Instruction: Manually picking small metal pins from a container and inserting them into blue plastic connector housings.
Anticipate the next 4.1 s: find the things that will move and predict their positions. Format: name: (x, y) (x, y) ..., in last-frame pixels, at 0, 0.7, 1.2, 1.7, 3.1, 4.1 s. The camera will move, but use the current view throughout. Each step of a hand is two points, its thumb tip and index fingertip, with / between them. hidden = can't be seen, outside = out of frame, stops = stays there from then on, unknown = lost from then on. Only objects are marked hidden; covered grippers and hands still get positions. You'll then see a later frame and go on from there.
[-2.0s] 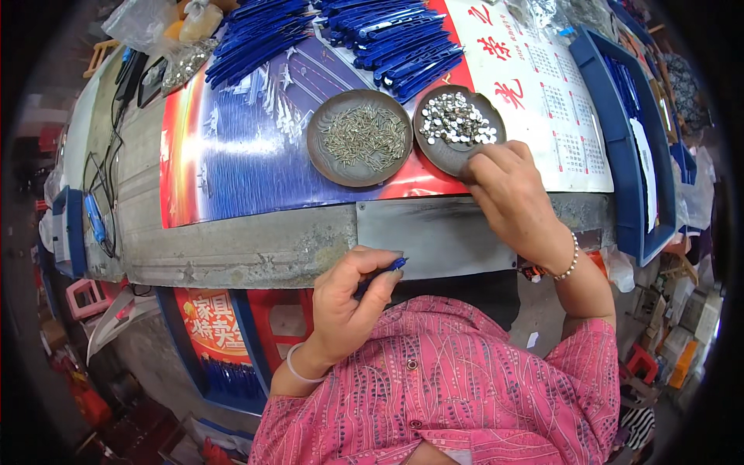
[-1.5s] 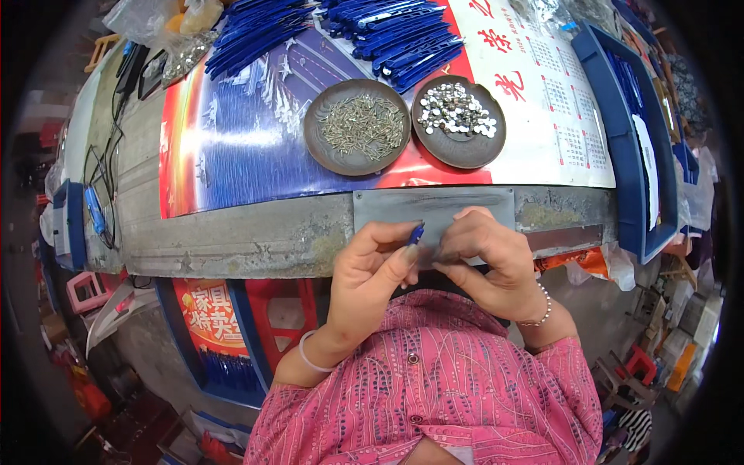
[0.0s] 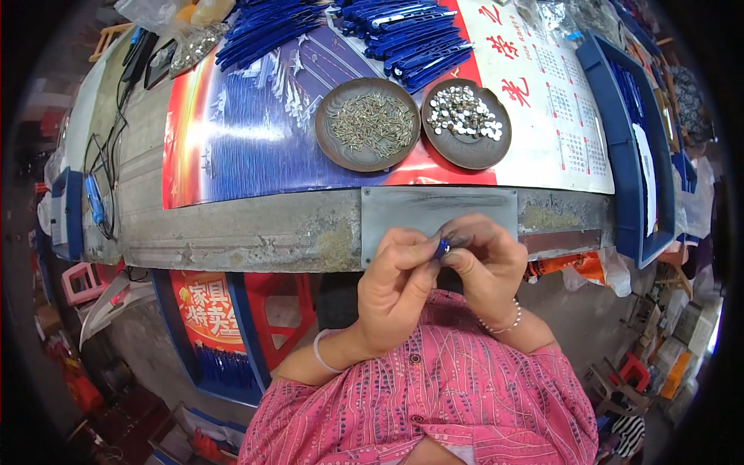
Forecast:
blue plastic strip: (442, 249) (453, 252) (459, 267) (428, 265) (456, 229) (409, 191)
left hand: (433, 270)/(434, 247) (440, 277)/(444, 259) (447, 284)/(454, 261) (427, 279)/(417, 258) (445, 239)/(450, 221) (466, 213)/(481, 202)
right hand: (439, 257)/(450, 247) (439, 255)/(454, 250) (515, 183)/(522, 173) (452, 252)/(507, 194) (560, 224)/(536, 236) (538, 240)/(531, 239)

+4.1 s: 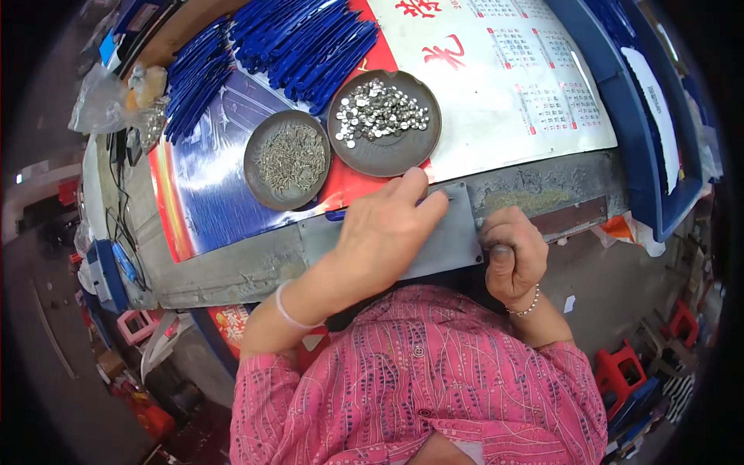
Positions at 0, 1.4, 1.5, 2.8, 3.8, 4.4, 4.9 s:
blue plastic strip: (339, 215) (360, 291) (358, 291) (373, 285) (363, 270) (363, 278) (371, 277)
left hand: (411, 219)/(425, 205) (351, 263)/(364, 238) (348, 260)/(364, 235) (371, 303)/(363, 281) (362, 293)/(349, 269) (361, 294)/(353, 280) (369, 296)/(355, 273)
right hand: (489, 243)/(489, 238) (406, 242)/(395, 254) (405, 243)/(395, 254) (369, 281)/(378, 271) (353, 275)/(369, 271) (356, 287)/(364, 276) (371, 281)/(373, 276)

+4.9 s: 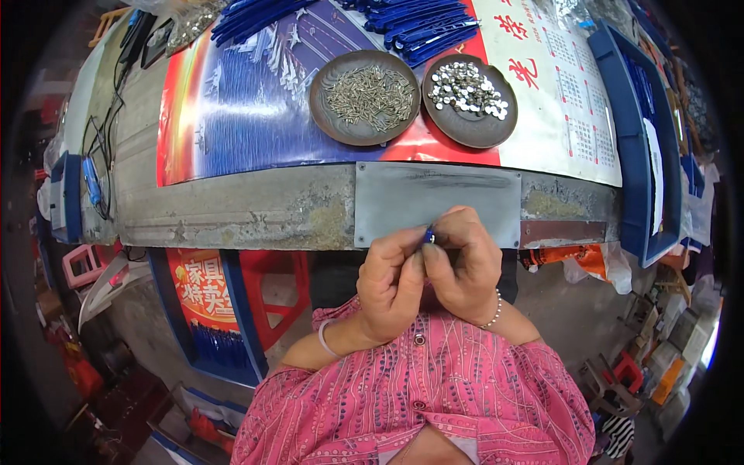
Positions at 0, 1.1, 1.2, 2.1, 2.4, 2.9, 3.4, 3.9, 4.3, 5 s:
blue plastic strip: (428, 237) (424, 238) (427, 239) (419, 237) (421, 241) (417, 236) (368, 233) (202, 337) hidden hidden
left hand: (415, 260)/(410, 231) (414, 261)/(408, 234) (413, 263)/(408, 234) (407, 257)/(402, 238) (409, 260)/(405, 241) (407, 257)/(402, 236) (358, 253)/(349, 225) (204, 337)/(200, 334) (200, 338)/(197, 333) (273, 34)/(274, 17)
right hand: (427, 241)/(435, 235) (425, 238)/(431, 231) (421, 239)/(431, 232) (417, 242)/(426, 233) (421, 236)/(426, 228) (412, 241)/(423, 234) (493, 229)/(462, 215) (355, 258)/(352, 239) (393, 251)/(396, 234) (504, 222)/(498, 215)

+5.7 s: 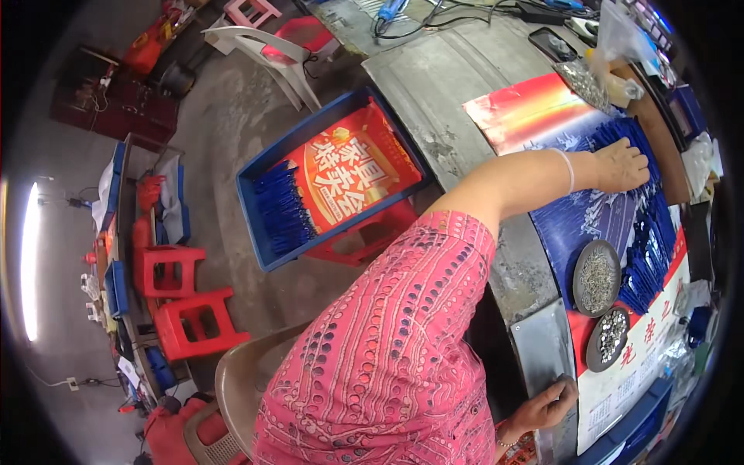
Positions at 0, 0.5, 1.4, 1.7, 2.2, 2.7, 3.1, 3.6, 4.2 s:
blue plastic strip: hidden (574, 255) (497, 318) (489, 317) (485, 322) (472, 311) (535, 328) (542, 298) (551, 295)
left hand: (635, 181)/(634, 180) (587, 239)/(595, 231) (305, 164)/(308, 161) (298, 169)/(305, 166) (292, 169)/(300, 165) (363, 201)/(382, 185) (526, 328)/(541, 326) (548, 290)/(556, 286) (545, 299)/(554, 293)
right hand: (564, 385)/(565, 379) (551, 386)/(561, 375) (475, 314)/(475, 310) (468, 311)/(468, 305) (465, 316)/(465, 311) (453, 313)/(464, 304) (503, 339)/(515, 334) (594, 284)/(605, 279) (611, 277)/(612, 280)

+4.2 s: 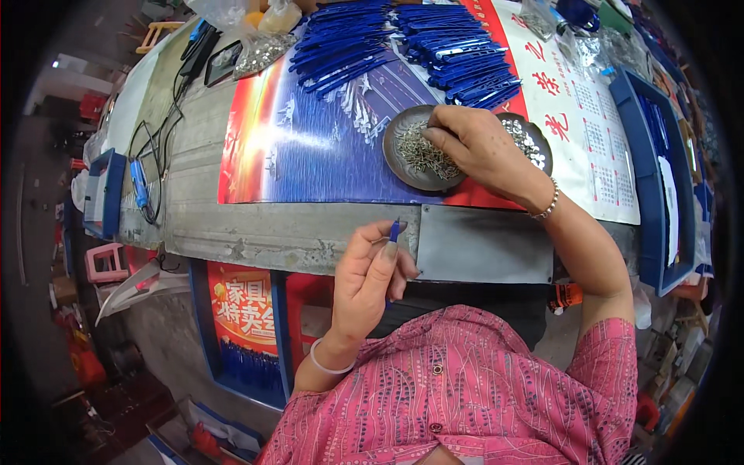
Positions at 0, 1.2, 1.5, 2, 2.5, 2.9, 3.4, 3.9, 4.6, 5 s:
blue plastic strip: (393, 236) (476, 308) (477, 310) (467, 283) (457, 258) (451, 246) (480, 245) (496, 256) (498, 261) (510, 279)
left hand: (389, 249)/(397, 228) (460, 315)/(462, 300) (461, 316)/(462, 301) (457, 283)/(468, 272) (449, 263)/(457, 247) (445, 256)/(449, 238) (473, 259)/(478, 237) (486, 274)/(494, 251) (483, 284)/(492, 260) (494, 296)/(506, 274)
right hand: (431, 132)/(440, 129) (484, 299)/(501, 294) (484, 307)/(497, 297) (487, 308)/(500, 282) (504, 190)/(503, 165) (505, 195)/(511, 186) (498, 266)/(510, 256) (495, 270)/(512, 256) (490, 268)/(507, 256) (501, 285)/(503, 280)

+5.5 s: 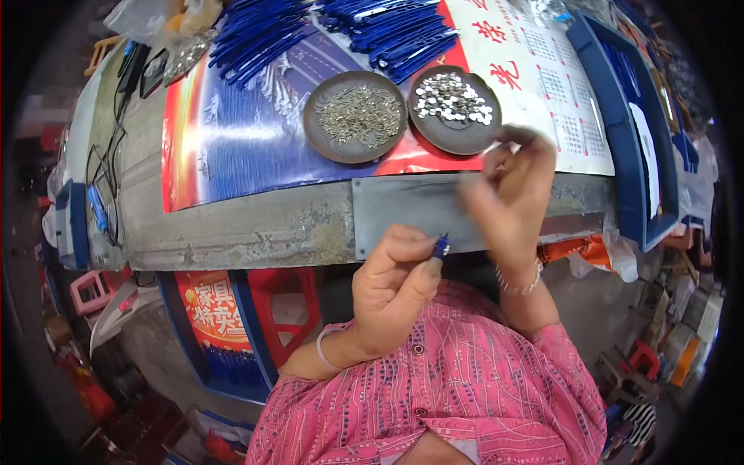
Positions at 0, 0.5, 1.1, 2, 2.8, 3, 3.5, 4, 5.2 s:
blue plastic strip: (441, 246) (414, 253) (422, 248) (428, 207) (389, 191) (372, 192) (449, 239) (449, 257) (451, 238)
left hand: (431, 267)/(427, 253) (411, 269)/(399, 252) (417, 272)/(407, 259) (454, 210)/(466, 197) (451, 205)/(470, 194) (442, 204)/(457, 193) (436, 250)/(440, 229) (432, 271)/(435, 256) (439, 264)/(443, 239)
right hand: (451, 210)/(487, 173) (439, 241)/(478, 197) (423, 230)/(439, 239) (534, 229)/(532, 223) (515, 238)/(522, 226) (512, 223)/(521, 218) (477, 221)/(479, 223) (466, 246)/(473, 244) (444, 248)/(452, 252)

